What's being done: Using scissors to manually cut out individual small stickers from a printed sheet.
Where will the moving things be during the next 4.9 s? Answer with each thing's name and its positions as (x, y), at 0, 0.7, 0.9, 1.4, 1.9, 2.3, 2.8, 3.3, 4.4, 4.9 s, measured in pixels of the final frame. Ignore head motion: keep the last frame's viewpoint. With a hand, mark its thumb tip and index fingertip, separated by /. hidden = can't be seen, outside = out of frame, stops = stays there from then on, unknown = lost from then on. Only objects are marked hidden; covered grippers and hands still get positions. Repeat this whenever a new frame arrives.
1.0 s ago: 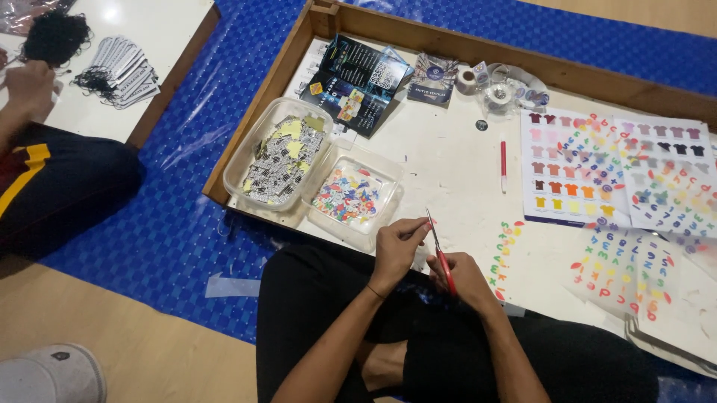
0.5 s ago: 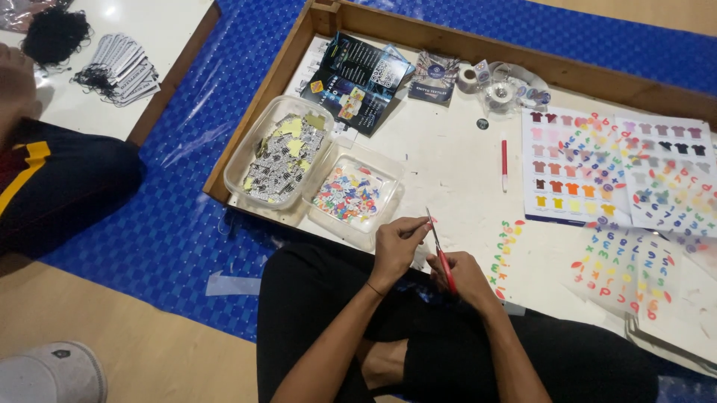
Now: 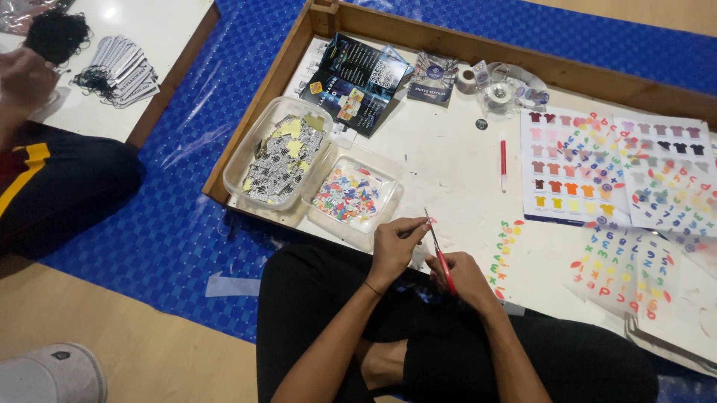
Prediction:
red-handled scissors: (439, 253) (465, 242) (478, 237) (479, 235) (471, 234) (467, 235) (463, 235) (456, 238) (441, 251) (440, 249)
tiny cut-out sticker: (427, 226) (412, 213) (378, 196) hidden hidden hidden hidden hidden hidden hidden
left hand: (428, 229)/(425, 218) (413, 216)/(412, 209) (377, 199)/(377, 193) (433, 221)/(424, 215) (425, 222)/(422, 219) (413, 224)/(412, 210) (424, 230)/(424, 221) (442, 234)/(444, 218) (421, 215)/(422, 213) (427, 219)/(427, 215)
right hand: (419, 258)/(440, 286) (447, 238)/(448, 263) (461, 229)/(457, 255) (464, 226)/(458, 253) (456, 225)/(452, 252) (450, 229)/(451, 253) (440, 235)/(445, 242) (441, 242)/(445, 241) (425, 249)/(423, 269) (424, 247)/(424, 277)

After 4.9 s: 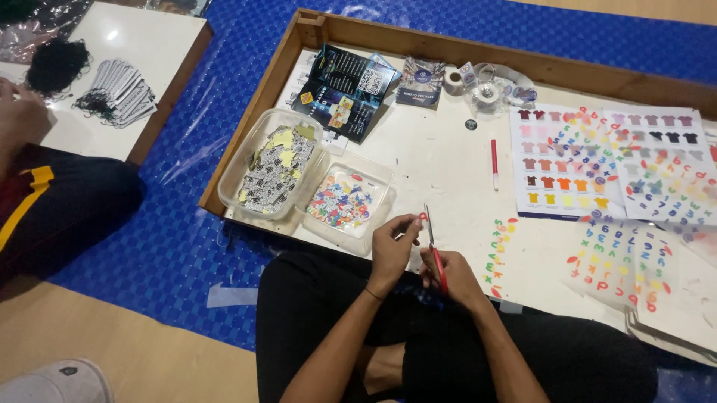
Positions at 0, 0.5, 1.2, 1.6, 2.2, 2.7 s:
right hand: (418, 250)/(421, 279) (418, 249)/(423, 282) (421, 254)/(431, 283) stops

